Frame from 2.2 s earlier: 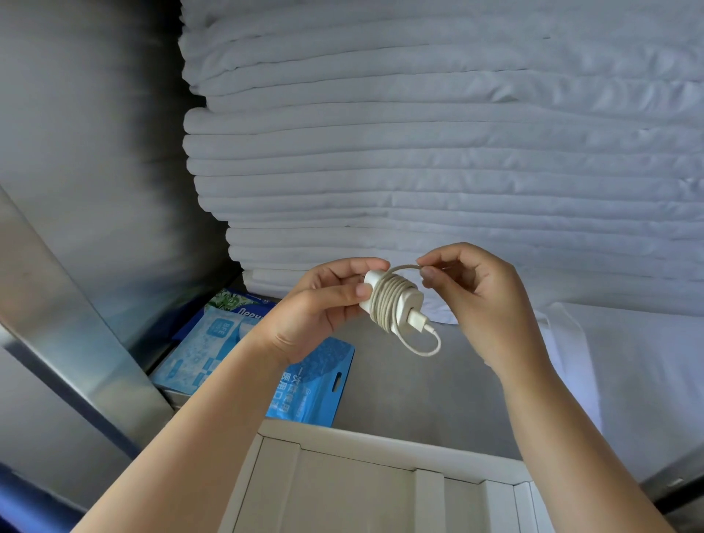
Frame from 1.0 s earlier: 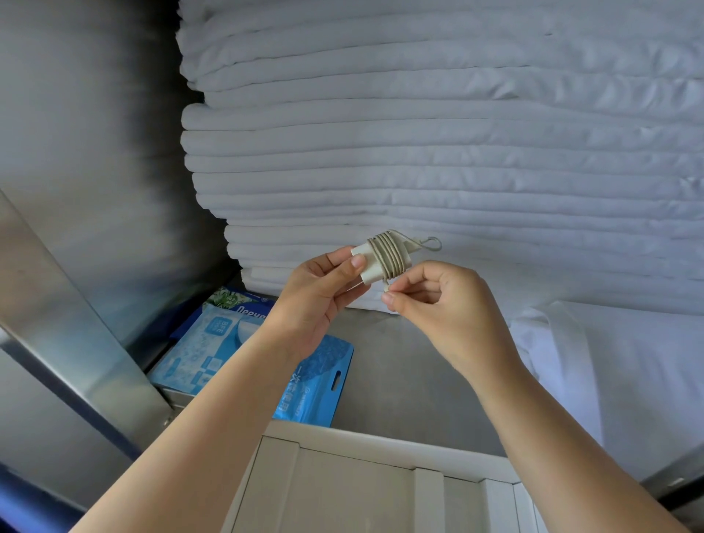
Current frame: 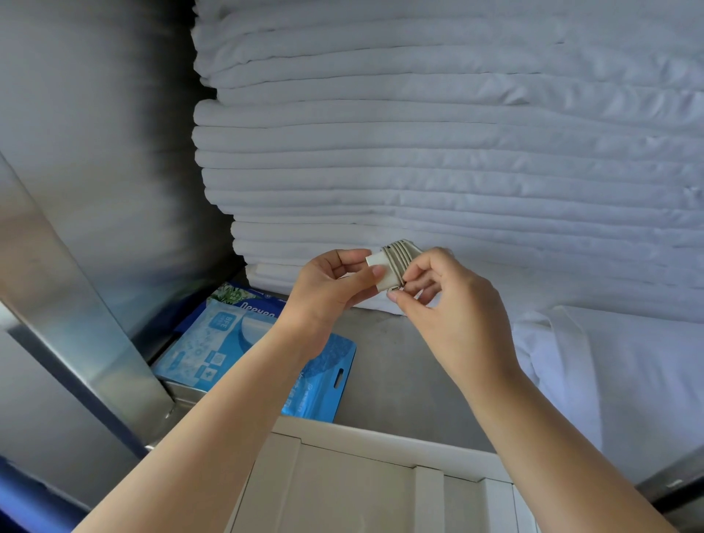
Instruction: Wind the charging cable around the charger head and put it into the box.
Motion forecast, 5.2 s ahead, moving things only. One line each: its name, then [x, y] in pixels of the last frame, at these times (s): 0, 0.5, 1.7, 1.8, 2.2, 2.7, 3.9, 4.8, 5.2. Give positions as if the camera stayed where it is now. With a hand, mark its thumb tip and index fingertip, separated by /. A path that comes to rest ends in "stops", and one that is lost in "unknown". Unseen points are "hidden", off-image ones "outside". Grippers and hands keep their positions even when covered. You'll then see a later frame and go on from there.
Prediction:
white charger with wound cable: [394, 265] [394, 268] [399, 264] [400, 264] [388, 256] [413, 285] [434, 413] outside outside
left hand: [385, 272]/[372, 261] [380, 273]/[375, 263] [392, 277]/[387, 261] [393, 276]/[389, 261] [381, 268]/[382, 247] [408, 314]/[407, 260] [416, 479]/[426, 351] [328, 425]/[331, 391] [326, 427]/[332, 390]
right hand: [388, 294]/[408, 281] [391, 294]/[416, 248] [389, 281]/[414, 235] [391, 283]/[418, 231] [411, 265]/[430, 251] [398, 296]/[397, 257] [426, 432]/[413, 386] outside outside

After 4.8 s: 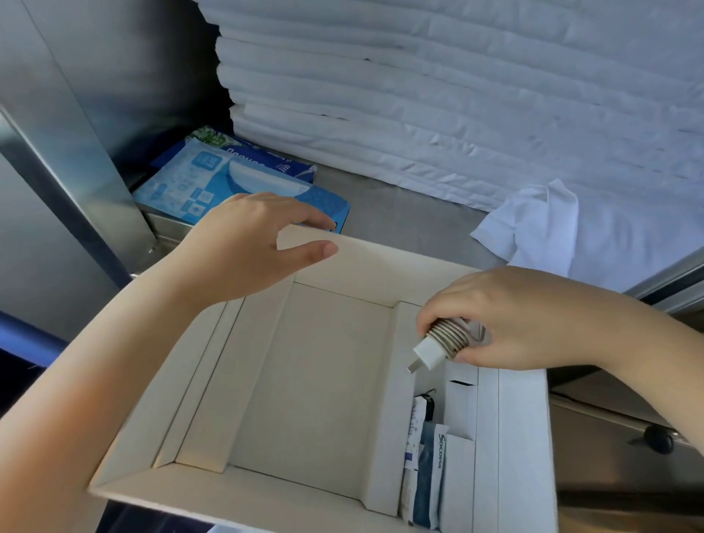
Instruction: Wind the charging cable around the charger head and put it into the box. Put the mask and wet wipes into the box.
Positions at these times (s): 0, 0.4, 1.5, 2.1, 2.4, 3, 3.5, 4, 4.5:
white charger with wound cable: [447, 340] [441, 361] stops
light blue mask packet: [242, 190] [242, 190] [242, 190] [242, 190] [242, 190] [242, 190] [242, 190] [304, 197] [339, 203]
left hand: [337, 241]/[337, 219] [337, 240]/[339, 218] [335, 237]/[337, 218] [334, 236]/[338, 219] [334, 233]/[338, 218] [298, 213]/[307, 213] [293, 209]/[287, 225] [302, 204]/[283, 227] [293, 207]/[285, 224]
right hand: [451, 352]/[424, 340] [442, 352]/[414, 359] [452, 359]/[426, 359] [450, 376]/[427, 363] [445, 363]/[428, 359] [385, 255]/[388, 255] [315, 200]/[298, 176] [334, 227]/[331, 212] [331, 237]/[347, 165]

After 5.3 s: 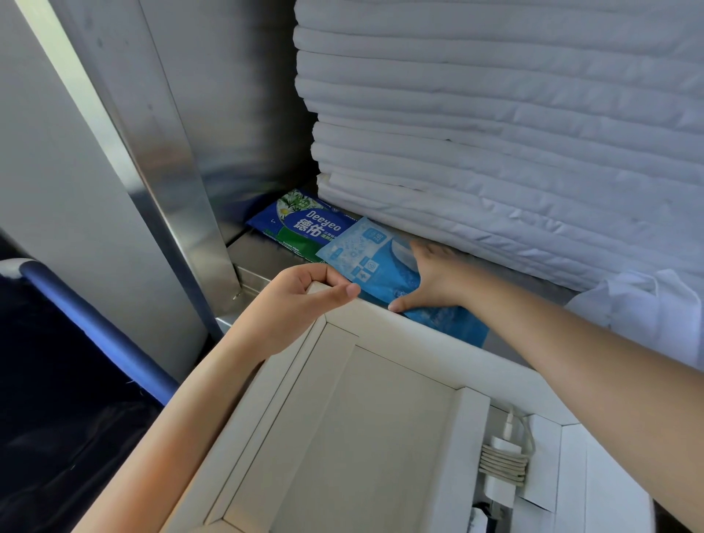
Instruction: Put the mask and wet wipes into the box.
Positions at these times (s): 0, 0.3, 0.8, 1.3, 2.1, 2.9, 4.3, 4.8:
light blue mask packet: [405, 277] [416, 278] [476, 264] [574, 276] [527, 395] [409, 437] [370, 455] [369, 458]
left hand: [362, 287]/[349, 300] [363, 285]/[350, 299] [372, 291]/[357, 295] [380, 283]/[367, 287] stops
right hand: [386, 309]/[408, 238] [398, 309]/[413, 241] [449, 299]/[454, 216] [525, 312]/[530, 188] [521, 419]/[454, 335] [439, 417]/[360, 400] [411, 474]/[371, 388] [396, 456]/[367, 374]

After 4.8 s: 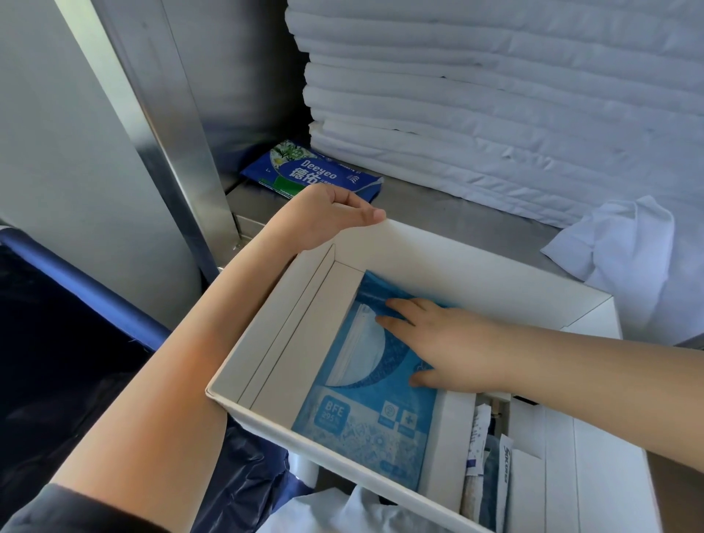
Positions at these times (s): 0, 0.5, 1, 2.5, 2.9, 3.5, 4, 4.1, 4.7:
dark blue and green wet wipes pack: [311, 176] [311, 176] [311, 176] [311, 176] [311, 176] [328, 181] [364, 199] [365, 200] [382, 207]
right hand: [402, 375]/[372, 307] [391, 359]/[370, 294] [403, 386]/[369, 310] [424, 189]/[414, 181] [373, 210]/[353, 180] [375, 212]/[359, 200] [392, 207]/[410, 204] [385, 204]/[400, 190] [379, 221]/[382, 197]

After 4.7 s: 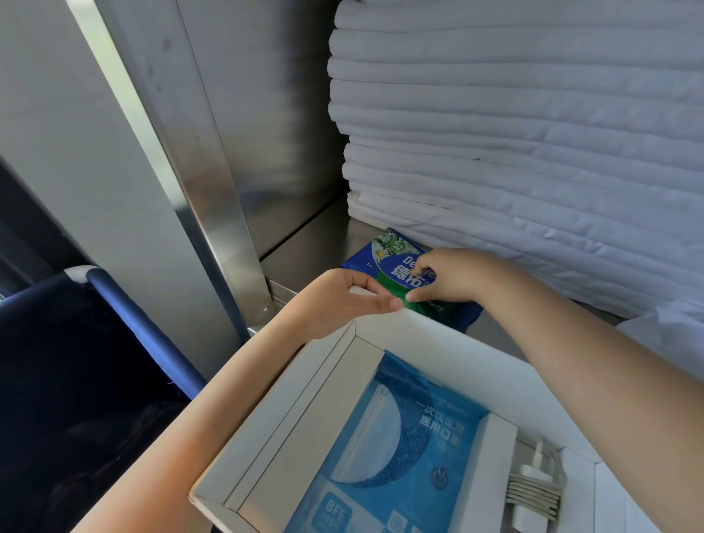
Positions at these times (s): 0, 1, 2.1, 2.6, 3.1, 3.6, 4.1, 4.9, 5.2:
dark blue and green wet wipes pack: [411, 279] [418, 283] [527, 289] [560, 343] [557, 357] [499, 429] [434, 481] [379, 493] [375, 496]
right hand: [405, 296]/[412, 269] [395, 309]/[411, 265] [495, 313]/[490, 230] [521, 363]/[517, 262] [519, 381]/[514, 274] [519, 466]/[462, 367] [487, 500]/[400, 438] [423, 501]/[343, 470] [427, 509]/[341, 470]

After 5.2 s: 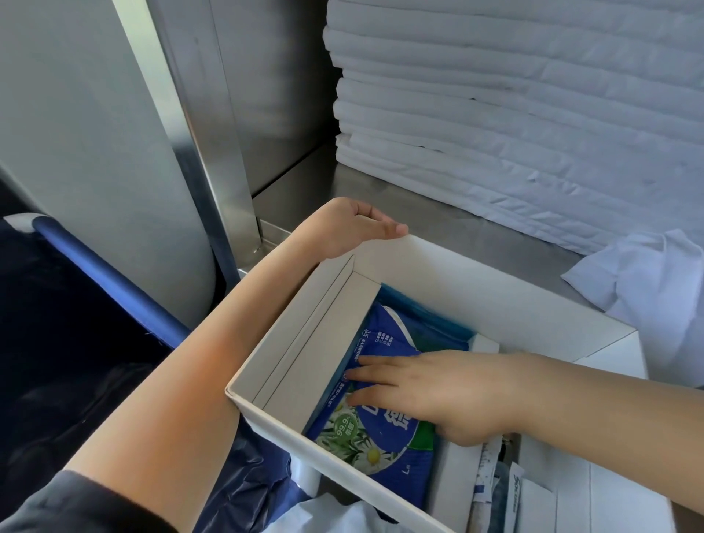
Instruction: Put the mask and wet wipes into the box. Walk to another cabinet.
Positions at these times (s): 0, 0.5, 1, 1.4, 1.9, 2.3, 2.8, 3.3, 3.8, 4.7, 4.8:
white cardboard box: [452, 390] [452, 390] [452, 390] [452, 390] [452, 390] [452, 390] [452, 390] [429, 400] [440, 419] outside outside
left hand: [407, 229]/[393, 233] [406, 227]/[393, 232] [405, 230]/[391, 236] [408, 229]/[394, 231] [411, 230]/[399, 233] [395, 221]/[384, 217] [263, 444]/[276, 322] [301, 432]/[276, 317] [324, 483]/[292, 320] unknown
right hand: [425, 411]/[347, 385] [390, 458]/[360, 337] [391, 450]/[354, 329] [392, 433]/[397, 314] outside/[575, 422] outside/[591, 429] outside/[651, 479] outside outside unknown

